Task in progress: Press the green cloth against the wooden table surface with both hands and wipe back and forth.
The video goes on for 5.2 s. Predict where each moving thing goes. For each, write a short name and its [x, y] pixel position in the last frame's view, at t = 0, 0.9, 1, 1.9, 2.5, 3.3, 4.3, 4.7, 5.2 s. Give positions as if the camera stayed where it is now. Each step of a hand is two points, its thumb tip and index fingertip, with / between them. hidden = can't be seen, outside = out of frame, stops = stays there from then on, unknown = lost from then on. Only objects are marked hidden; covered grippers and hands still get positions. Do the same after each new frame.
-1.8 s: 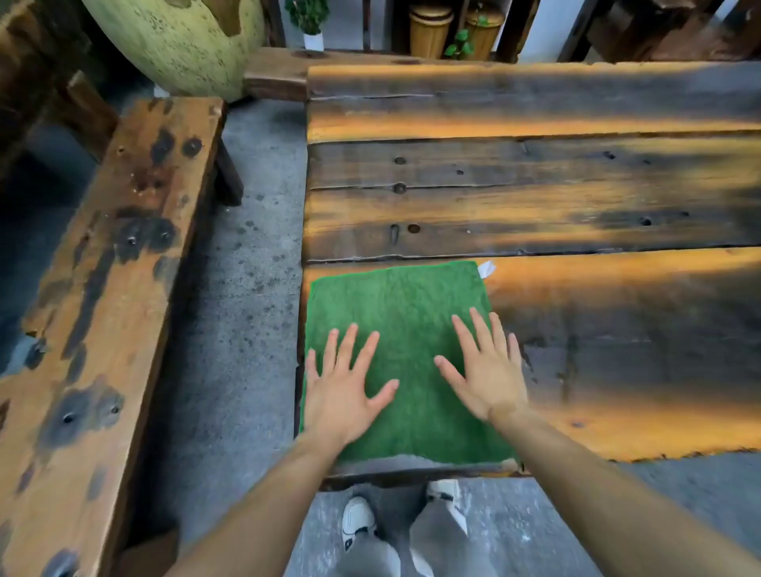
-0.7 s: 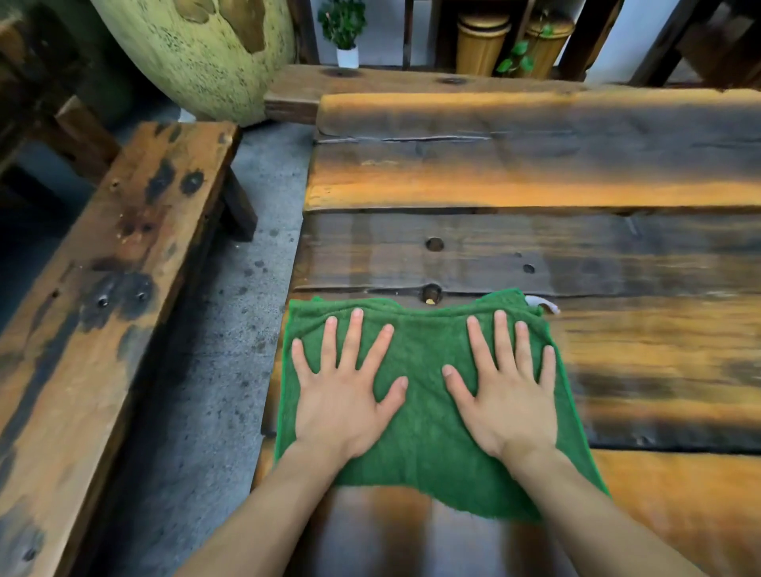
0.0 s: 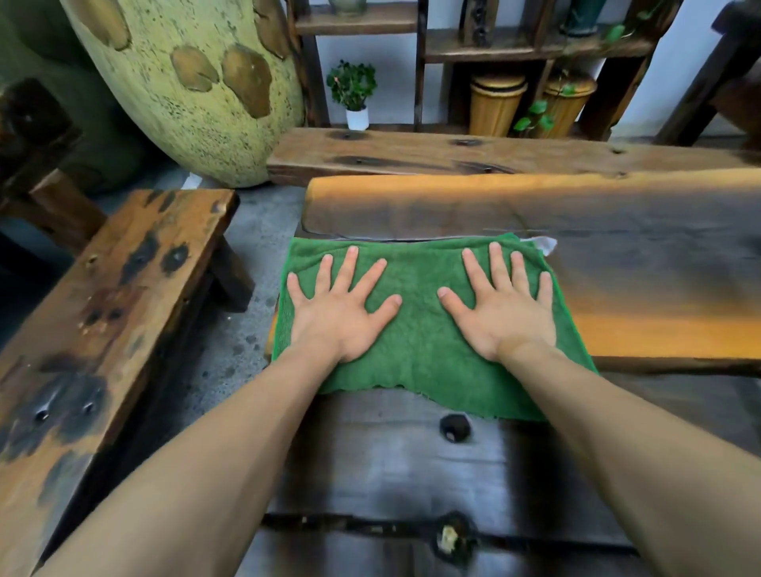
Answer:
green cloth: [422, 319] [456, 243] [461, 269] outside outside hidden outside outside [640, 434]
left hand: [397, 296]/[381, 257] [439, 253]/[416, 220] [444, 282]/[421, 243] outside unknown
right hand: [444, 289]/[469, 249] [475, 244]/[494, 212] [479, 273]/[501, 233] outside unknown

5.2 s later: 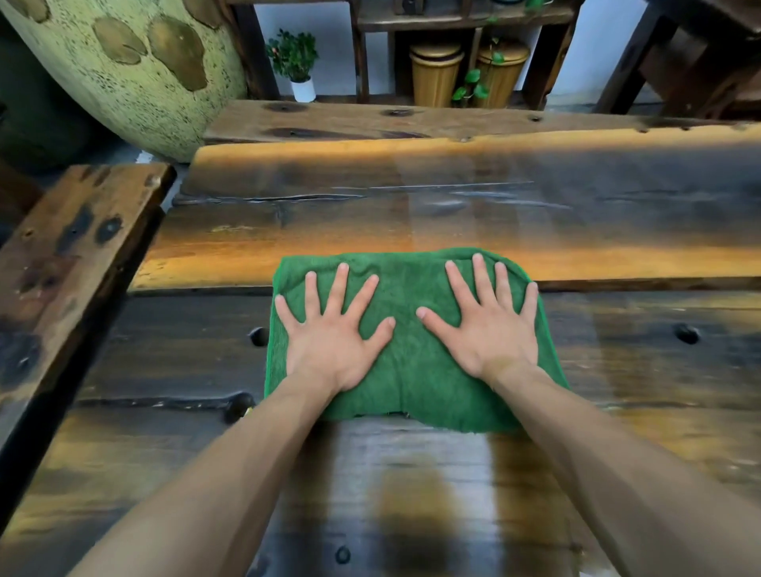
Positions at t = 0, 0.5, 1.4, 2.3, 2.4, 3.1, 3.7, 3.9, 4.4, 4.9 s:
green cloth: [407, 339] [411, 237] [426, 175] [481, 320] [490, 354] outside outside outside outside outside
left hand: [390, 318]/[372, 273] [399, 218]/[381, 187] [416, 163]/[398, 143] [475, 356]/[442, 303] [482, 394]/[446, 332] outside outside outside outside outside
right hand: [422, 308]/[452, 261] [424, 209]/[446, 177] [436, 162]/[453, 139] [507, 343]/[528, 290] [514, 380]/[537, 319] outside outside outside outside outside

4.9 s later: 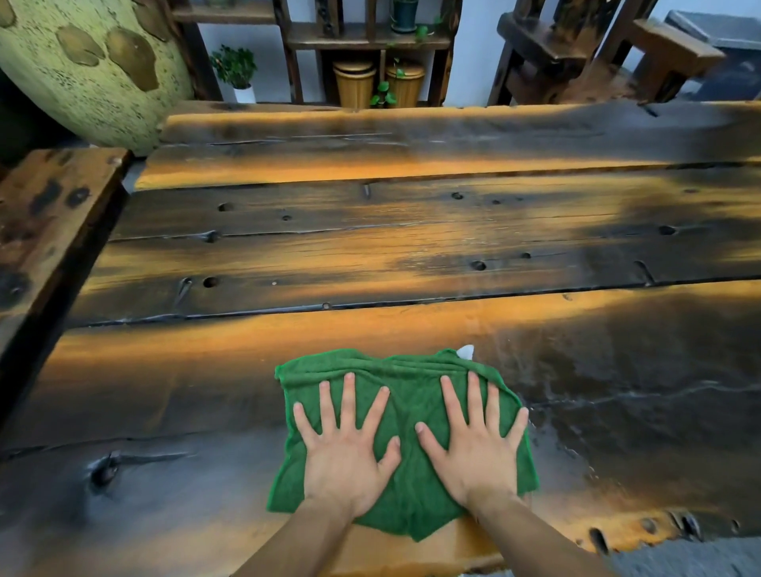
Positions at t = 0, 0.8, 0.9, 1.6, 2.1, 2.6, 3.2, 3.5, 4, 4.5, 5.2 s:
green cloth: [402, 438] [414, 290] [415, 271] [414, 192] [410, 148] [411, 130] [434, 159] [447, 185] [463, 237] [486, 324] [522, 431]
left hand: [395, 441]/[379, 398] [410, 279]/[397, 253] [410, 258]/[398, 232] [409, 173]/[398, 155] [407, 135]/[396, 122] [410, 119]/[399, 108] [434, 162]/[420, 147] [446, 192]/[430, 173] [466, 258]/[447, 234] [495, 357]/[469, 319] [543, 485]/[499, 428]
right hand: [420, 418]/[446, 379] [421, 268]/[439, 237] [421, 254]/[438, 225] [418, 170]/[429, 151] [415, 133]/[424, 119] [417, 118]/[423, 105] [440, 159]/[448, 141] [453, 190]/[463, 168] [472, 255]/[481, 226] [501, 350]/[509, 307] [545, 469]/[555, 406]

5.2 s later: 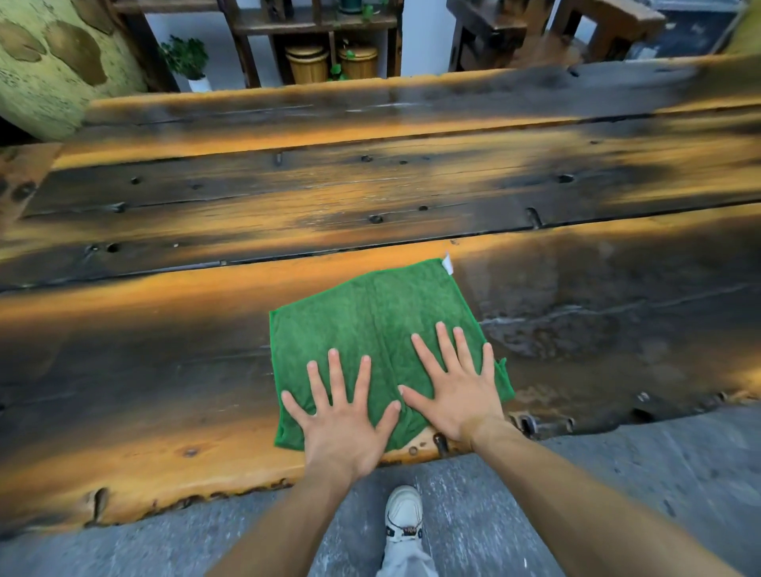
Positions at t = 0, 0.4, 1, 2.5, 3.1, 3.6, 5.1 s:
green cloth: [383, 355] [391, 377] [404, 347] [401, 135] [400, 96] [403, 92] [460, 191]
left hand: [396, 399]/[363, 354] [409, 439]/[385, 398] [416, 360]/[399, 331] [405, 129]/[395, 113] [404, 86]/[394, 80] [406, 86]/[397, 80] [471, 215]/[453, 195]
right hand: [401, 386]/[418, 332] [411, 410]/[431, 362] [414, 337]/[428, 294] [403, 122]/[412, 107] [404, 84]/[410, 76] [407, 86]/[409, 76] [467, 211]/[471, 186]

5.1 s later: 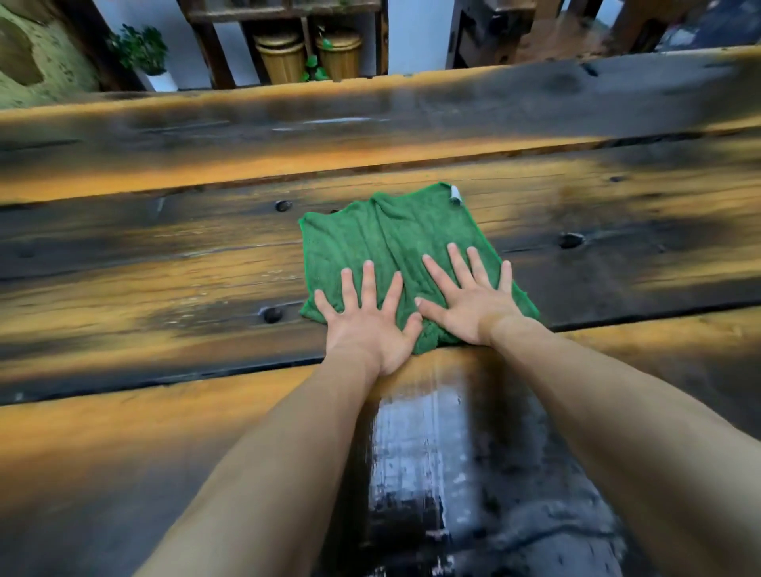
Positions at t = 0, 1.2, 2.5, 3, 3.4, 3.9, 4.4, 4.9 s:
green cloth: [407, 267] outside [524, 532] [531, 354] [515, 255] [489, 196] [469, 146] [459, 117]
left hand: [419, 311]/[397, 271] outside [523, 518]/[502, 449] [524, 326]/[511, 282] [511, 226]/[498, 197] [487, 164]/[474, 142] [470, 122]/[457, 106] [461, 95]/[448, 83]
right hand: [416, 300]/[426, 256] outside [535, 503]/[549, 435] [530, 316]/[551, 269] [517, 217]/[528, 182] [493, 158]/[496, 132] [473, 116]/[475, 96] [462, 92]/[463, 78]

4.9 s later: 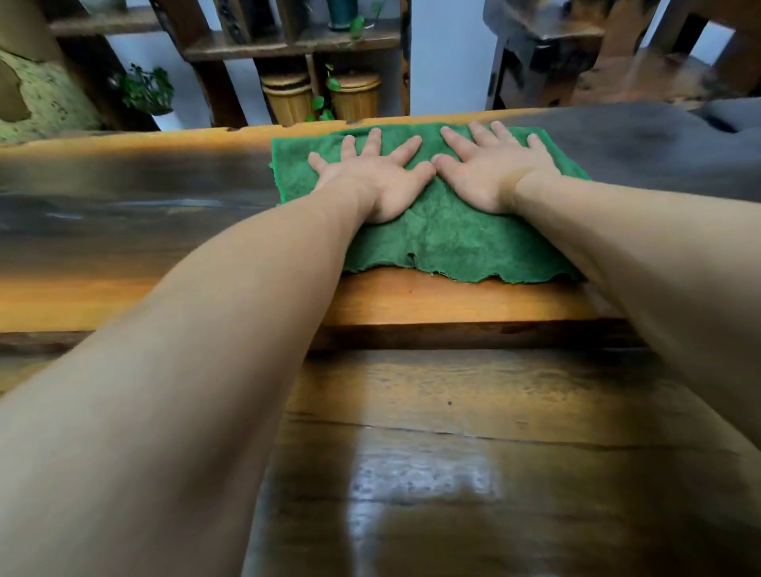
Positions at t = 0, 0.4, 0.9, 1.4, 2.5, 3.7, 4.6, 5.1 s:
green cloth: [434, 198] [434, 181] [443, 202] [492, 303] hidden hidden hidden outside
left hand: [430, 159]/[414, 135] [432, 146]/[417, 125] [448, 184]/[433, 154] [513, 313]/[481, 248] unknown
right hand: [437, 154]/[448, 126] [440, 142]/[449, 116] [455, 176]/[460, 145] [519, 303]/[523, 239] unknown

